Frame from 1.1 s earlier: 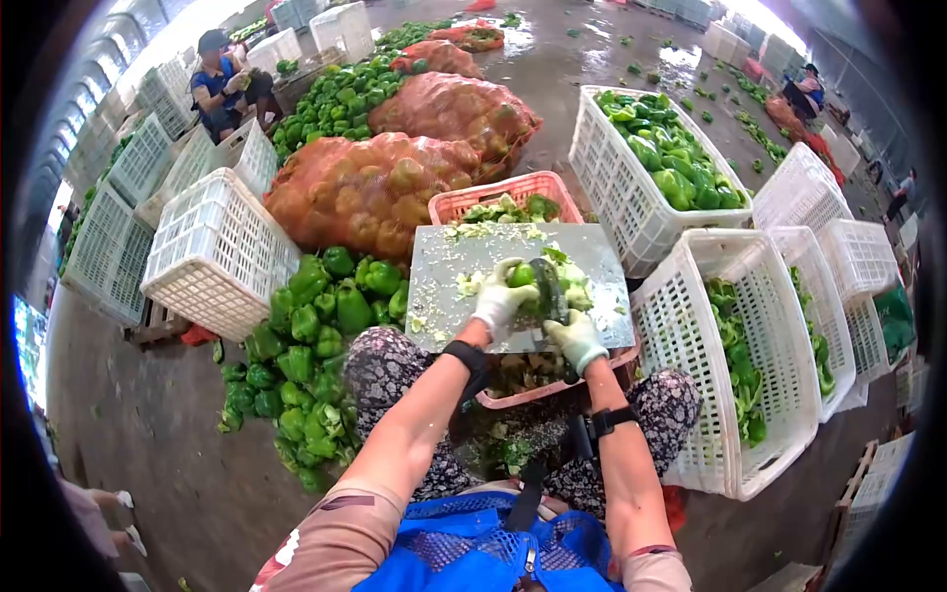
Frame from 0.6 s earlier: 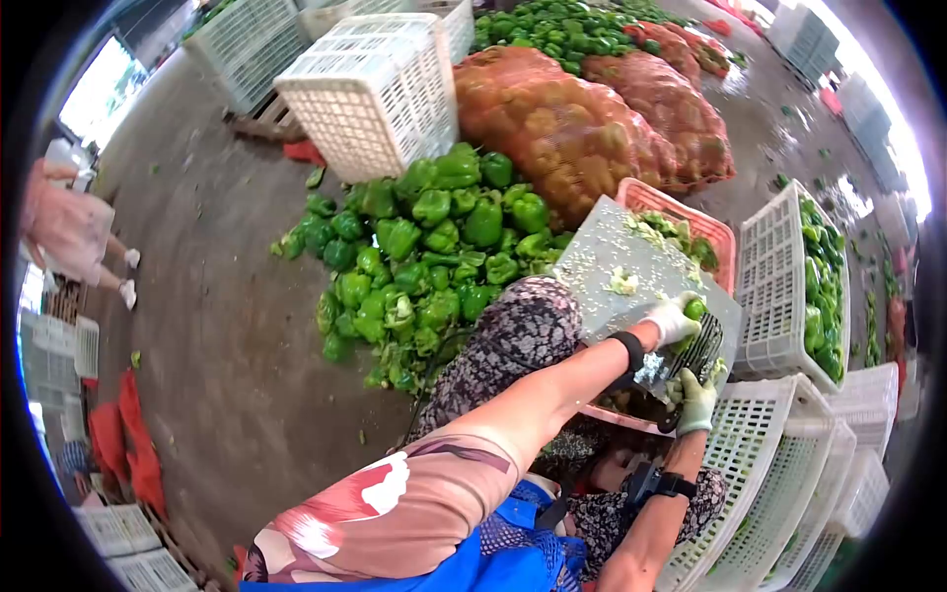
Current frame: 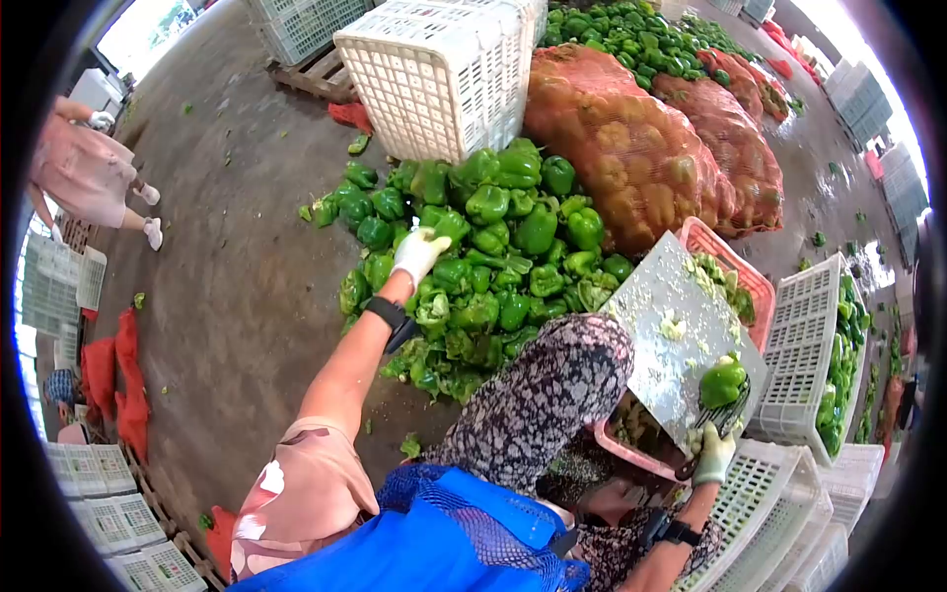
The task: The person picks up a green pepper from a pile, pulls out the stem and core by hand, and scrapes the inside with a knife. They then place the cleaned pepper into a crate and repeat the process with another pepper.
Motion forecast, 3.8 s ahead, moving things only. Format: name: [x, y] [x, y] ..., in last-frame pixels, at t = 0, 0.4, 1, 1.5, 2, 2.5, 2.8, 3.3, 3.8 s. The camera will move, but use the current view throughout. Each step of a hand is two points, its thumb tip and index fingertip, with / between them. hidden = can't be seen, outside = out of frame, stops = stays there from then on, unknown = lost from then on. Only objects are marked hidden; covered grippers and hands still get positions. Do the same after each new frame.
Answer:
dark multi-blade knife: [725, 411] [723, 411] [726, 414] [768, 404] [720, 398] [727, 405] [721, 399] [703, 382] [701, 364]
green bell pepper: [487, 204] [492, 200] [518, 207] [722, 331] [680, 365] [690, 367] stops
left hand: [448, 240]/[432, 233] [504, 217]/[475, 193] [501, 201]/[520, 188] [732, 304]/[733, 312] [696, 337]/[680, 355] [706, 345]/[677, 346] [699, 357]/[688, 352] [702, 361]/[697, 359] [701, 356]/[693, 342]
right hand: [711, 421]/[712, 425] [710, 427]/[710, 432] [714, 425]/[713, 433] [744, 429]/[744, 431] [696, 431]/[695, 434] [703, 437]/[705, 434] [698, 432]/[700, 430] [692, 421]/[698, 418] [686, 396]/[689, 400]

